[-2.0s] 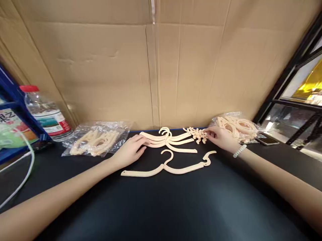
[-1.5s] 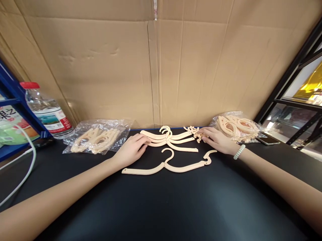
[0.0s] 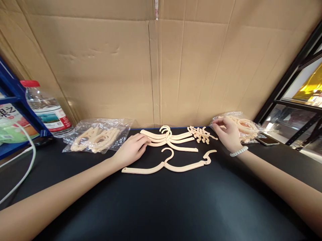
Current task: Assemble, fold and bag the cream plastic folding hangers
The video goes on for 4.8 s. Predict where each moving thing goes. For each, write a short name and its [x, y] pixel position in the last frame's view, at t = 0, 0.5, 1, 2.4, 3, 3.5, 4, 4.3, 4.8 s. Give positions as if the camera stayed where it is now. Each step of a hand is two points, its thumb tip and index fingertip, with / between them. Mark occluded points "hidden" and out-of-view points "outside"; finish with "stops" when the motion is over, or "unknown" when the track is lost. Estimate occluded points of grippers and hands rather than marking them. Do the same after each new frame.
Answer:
cream folding hanger: [169, 142] [169, 142] [166, 142] [166, 140] [166, 140] [166, 140] [164, 136] stops
small cream hook piece: [212, 137] [211, 135] [211, 127] [209, 132] [204, 131] [203, 131] [204, 130] [205, 129] [207, 130]
right hand: [214, 124]/[211, 124] [212, 137]/[212, 140] [212, 128]/[211, 130] [198, 143]/[198, 139] [198, 142]/[198, 142] [195, 143]/[198, 143] [194, 141]/[198, 141] [193, 140]/[199, 140] [194, 137]/[197, 140]

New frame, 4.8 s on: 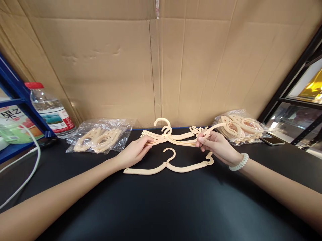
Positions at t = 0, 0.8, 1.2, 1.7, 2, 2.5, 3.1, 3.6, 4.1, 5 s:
cream folding hanger: [166, 137] [167, 139] [167, 139] [165, 137] [165, 136] [161, 130] [164, 128] [173, 170] [168, 168] [165, 165]
small cream hook piece: [210, 130] [204, 130] [206, 128] [208, 129] [208, 130] [212, 130] [212, 135] [219, 159] [214, 160] [216, 168]
left hand: [151, 145]/[153, 146] [151, 146]/[152, 146] [151, 146]/[152, 146] [150, 145]/[153, 146] [150, 146]/[154, 145] [150, 141]/[152, 142] [153, 144]/[153, 144] [141, 182]/[143, 189] [132, 186]/[143, 177] [146, 176]/[149, 172]
right hand: [197, 137]/[200, 140] [197, 141]/[200, 143] [195, 140]/[200, 141] [196, 140]/[200, 141] [196, 142]/[200, 143] [199, 137]/[200, 142] [213, 135]/[212, 132] [218, 158]/[218, 157] [214, 160]/[217, 157] [213, 175]/[199, 157]

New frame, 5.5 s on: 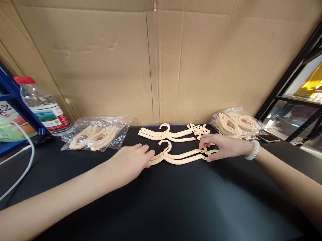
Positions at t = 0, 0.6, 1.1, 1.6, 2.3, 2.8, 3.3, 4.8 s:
cream folding hanger: [167, 137] [167, 137] [167, 137] [167, 137] [167, 136] [164, 126] [166, 116] [163, 135]
small cream hook piece: hidden hidden hidden hidden hidden [201, 130] [201, 130] [207, 116]
left hand: [145, 161]/[145, 164] [147, 159]/[145, 156] [144, 151]/[144, 155] unknown
right hand: [206, 160]/[203, 153] [203, 147]/[202, 145] [207, 132]/[210, 137] [211, 132]/[213, 137] [207, 132]/[204, 134] [204, 133]/[199, 131] [203, 137]/[195, 136] [202, 129]/[204, 129]

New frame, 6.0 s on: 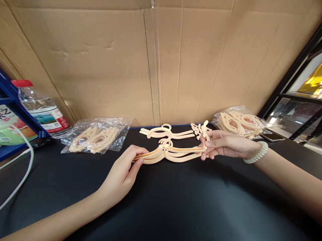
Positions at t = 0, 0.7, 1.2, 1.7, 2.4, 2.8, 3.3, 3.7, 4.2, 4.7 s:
cream folding hanger: [164, 147] [162, 136] [156, 135] [168, 158] [167, 155] stops
small cream hook piece: [204, 133] [208, 128] [215, 135] [216, 155] [212, 151] [215, 153] stops
left hand: [143, 158]/[148, 155] [143, 157]/[148, 154] [141, 157]/[141, 154] [145, 167]/[146, 169] [141, 159]/[144, 159] [142, 160]/[146, 159] [143, 160]/[146, 162] [141, 159]/[145, 161] [143, 160]/[146, 162] [144, 161]/[147, 162]
right hand: [204, 146]/[206, 145] [198, 140]/[203, 139] [219, 131]/[216, 133] [217, 155]/[220, 155] [214, 151]/[219, 151] [208, 137]/[216, 142] [209, 139]/[212, 144] [212, 134]/[215, 140] [212, 133]/[213, 137] unknown

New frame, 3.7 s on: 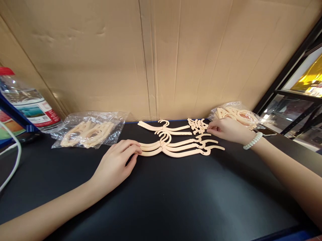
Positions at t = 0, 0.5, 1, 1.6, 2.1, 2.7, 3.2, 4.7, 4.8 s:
cream folding hanger: [165, 130] [165, 130] [165, 130] [165, 130] [164, 130] [165, 121] [159, 140] [155, 141] [154, 141]
small cream hook piece: hidden hidden hidden hidden [191, 122] [202, 111] [203, 113] [206, 132] [205, 131]
left hand: [137, 153]/[140, 155] [139, 154]/[142, 156] [139, 156]/[143, 156] [137, 145]/[142, 143] [151, 129]/[153, 129] [155, 123]/[159, 123] [148, 147]/[150, 146] [146, 147]/[146, 144] [146, 147]/[147, 144]

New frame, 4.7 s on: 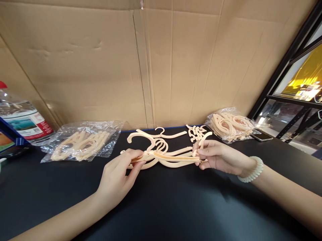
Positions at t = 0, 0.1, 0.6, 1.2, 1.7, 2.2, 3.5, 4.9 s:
cream folding hanger: [150, 153] [149, 153] [149, 153] [149, 153] [150, 154] [146, 151] [155, 162] [157, 162]
small cream hook piece: [202, 141] [201, 141] [201, 141] [200, 142] [198, 141] [200, 137] [210, 164] [203, 156]
left hand: [141, 160]/[142, 156] [141, 160]/[142, 156] [140, 159]/[142, 156] [141, 161]/[142, 156] [141, 160]/[143, 156] [139, 159]/[141, 155] [140, 171]/[139, 176] [144, 170]/[147, 169]
right hand: [197, 152]/[197, 153] [198, 151]/[199, 152] [198, 151]/[201, 154] [198, 155]/[201, 154] [194, 154]/[198, 156] [192, 151]/[196, 153] [214, 158]/[216, 161] [205, 147]/[210, 148]

